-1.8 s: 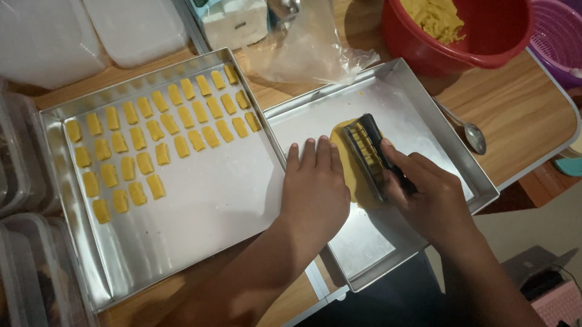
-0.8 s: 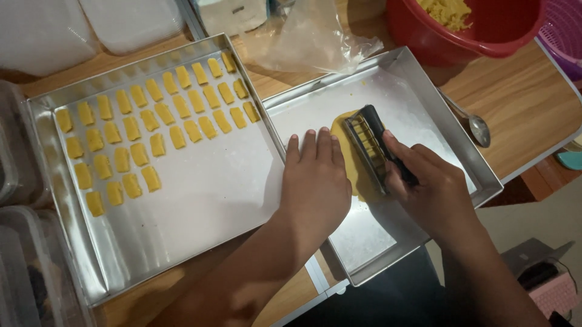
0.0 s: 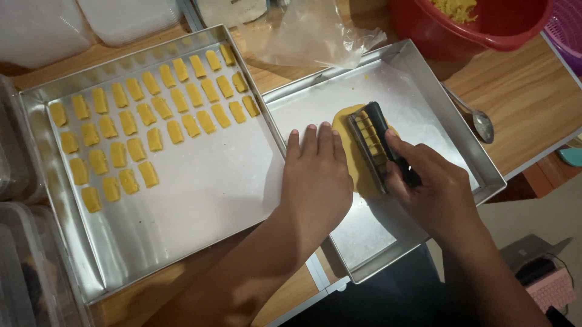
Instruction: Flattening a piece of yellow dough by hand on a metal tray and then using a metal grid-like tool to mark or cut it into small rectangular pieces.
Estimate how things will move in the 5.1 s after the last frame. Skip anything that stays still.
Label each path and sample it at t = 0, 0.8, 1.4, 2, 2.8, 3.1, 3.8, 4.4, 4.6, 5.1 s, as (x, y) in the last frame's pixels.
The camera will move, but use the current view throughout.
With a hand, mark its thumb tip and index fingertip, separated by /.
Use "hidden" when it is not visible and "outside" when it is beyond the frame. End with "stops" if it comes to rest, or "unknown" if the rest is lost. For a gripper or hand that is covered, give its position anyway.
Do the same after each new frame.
metal grid cutter with black handle: (375, 145) (375, 147) (373, 147) (377, 150) (370, 156) (370, 155) (376, 159) (372, 151) (375, 151) (475, 101)
left hand: (347, 168)/(338, 131) (346, 168)/(338, 130) (347, 168)/(337, 130) (346, 170)/(337, 133) (342, 172)/(335, 135) (341, 172)/(336, 137) (337, 174)/(335, 145) (344, 173)/(335, 133) (343, 173)/(335, 134) (339, 174)/(335, 133)
right hand: (390, 169)/(391, 134) (391, 173)/(390, 137) (387, 173)/(387, 134) (405, 126)/(391, 73) (358, 122)/(351, 69) (361, 119)/(348, 68) (349, 106)/(331, 63) (377, 171)/(385, 110) (379, 175)/(384, 123) (484, 132)/(528, 79)

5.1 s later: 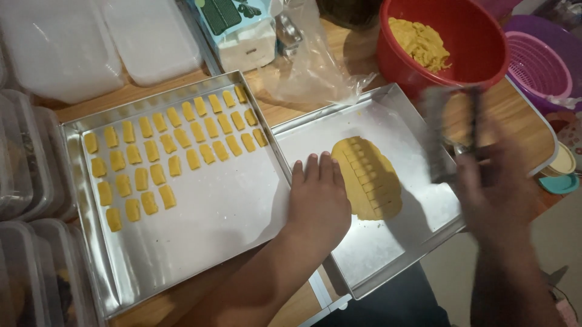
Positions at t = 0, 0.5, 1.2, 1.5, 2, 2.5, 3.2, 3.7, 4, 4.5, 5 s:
metal grid cutter with black handle: (452, 134) (503, 138) (465, 128) (469, 118) stops
metal spoon: (457, 148) (457, 148) (457, 148) (464, 150) (525, 154) (412, 92) (402, 106) (397, 113) (429, 105) (419, 114) (415, 116)
left hand: (338, 197)/(334, 160) (339, 199)/(334, 162) (338, 198)/(335, 161) (338, 197)/(334, 161) (339, 202)/(336, 162) (336, 199)/(337, 160) (336, 199)/(339, 166) (334, 201)/(336, 160) (334, 196)/(342, 159) (338, 198)/(350, 162) (340, 197)/(351, 162)
right hand: (461, 159)/(490, 118) (525, 150)/(525, 140) (463, 156)/(476, 153) (464, 154)/(466, 153) outside/(561, 120) (409, 92)/(409, 69) (428, 87)/(416, 85) (437, 105)/(409, 103) (420, 112)/(421, 79) (401, 120)/(432, 54) (399, 125)/(424, 59)

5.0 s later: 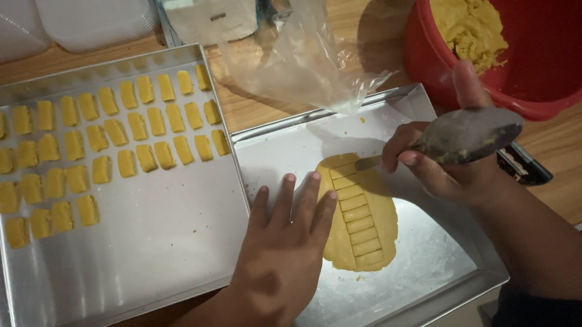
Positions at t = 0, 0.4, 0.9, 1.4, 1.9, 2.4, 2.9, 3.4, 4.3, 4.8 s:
metal spoon: (432, 145) (430, 149) (424, 155) (421, 155) (447, 157) (423, 164) (417, 168) (419, 171) (419, 178) (423, 179)
right hand: (405, 158)/(465, 65) (404, 159)/(466, 70) (394, 170)/(378, 138) (389, 168)/(376, 172) (414, 164)/(402, 170) (386, 181)/(388, 177) (386, 183)/(386, 178) (383, 186)/(389, 186) (388, 193)/(390, 196) (389, 196)/(391, 191)

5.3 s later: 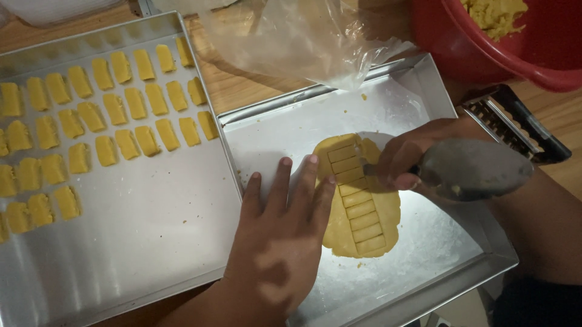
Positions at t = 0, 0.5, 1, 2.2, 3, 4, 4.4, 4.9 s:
metal spoon: (429, 169) (431, 174) (428, 177) (433, 188) (434, 201) (441, 203) (437, 212) (439, 226)
right hand: (397, 187)/(397, 186) (395, 192)/(397, 189) (398, 194)/(397, 190) (402, 208)/(401, 203) (401, 224)/(400, 214) (405, 228)/(401, 218) (409, 241)/(406, 230) (413, 256)/(412, 245)

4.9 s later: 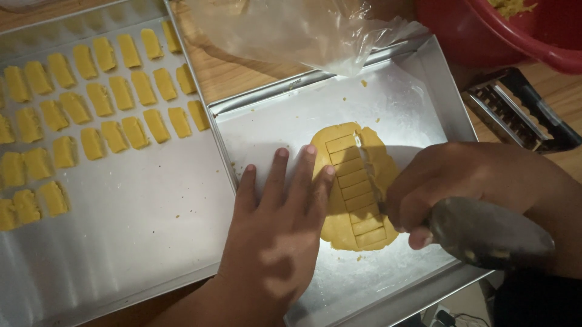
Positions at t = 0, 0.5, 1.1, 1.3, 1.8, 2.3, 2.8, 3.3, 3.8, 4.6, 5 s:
metal spoon: (444, 223) (447, 221) (455, 213) (449, 214) (449, 226) (456, 235) (457, 241) (458, 244) (470, 227) (525, 164) (570, 182)
left hand: (307, 218)/(329, 168) (308, 215)/(329, 167) (309, 218)/(329, 168) (307, 215)/(330, 168) (306, 216)/(330, 168) (308, 218)/(332, 166) (310, 217)/(333, 167) (309, 215)/(332, 167) (305, 218)/(332, 165) (300, 212)/(327, 170) (304, 229)/(322, 173)
right hand: (415, 255)/(414, 243) (420, 251)/(421, 240) (414, 239)/(420, 231) (409, 237)/(415, 229) (417, 253)/(413, 242) (424, 261)/(437, 248) (425, 266)/(440, 251) (429, 271)/(451, 250) (430, 254)/(432, 249) (547, 159)/(518, 186) outside

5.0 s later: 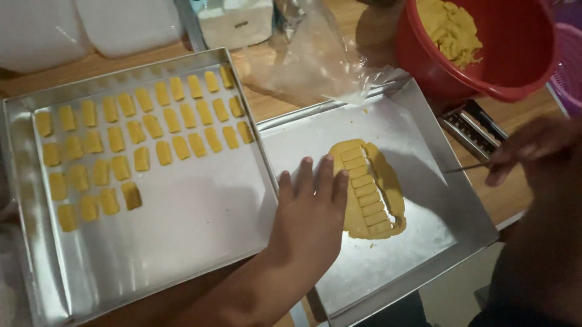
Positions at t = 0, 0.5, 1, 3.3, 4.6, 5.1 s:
metal spoon: (509, 162) (500, 261) (480, 260) (485, 258) (470, 267) (459, 266)
left hand: (329, 220)/(342, 173) (331, 211)/(331, 172) (330, 212)/(331, 170) (356, 239)/(362, 246) (329, 220)/(330, 232) (337, 217)/(332, 229)
right hand: outside/(521, 151) (479, 294)/(496, 263) (465, 258)/(437, 244) (477, 262)/(438, 248) (457, 267)/(420, 253) (443, 263)/(409, 253)

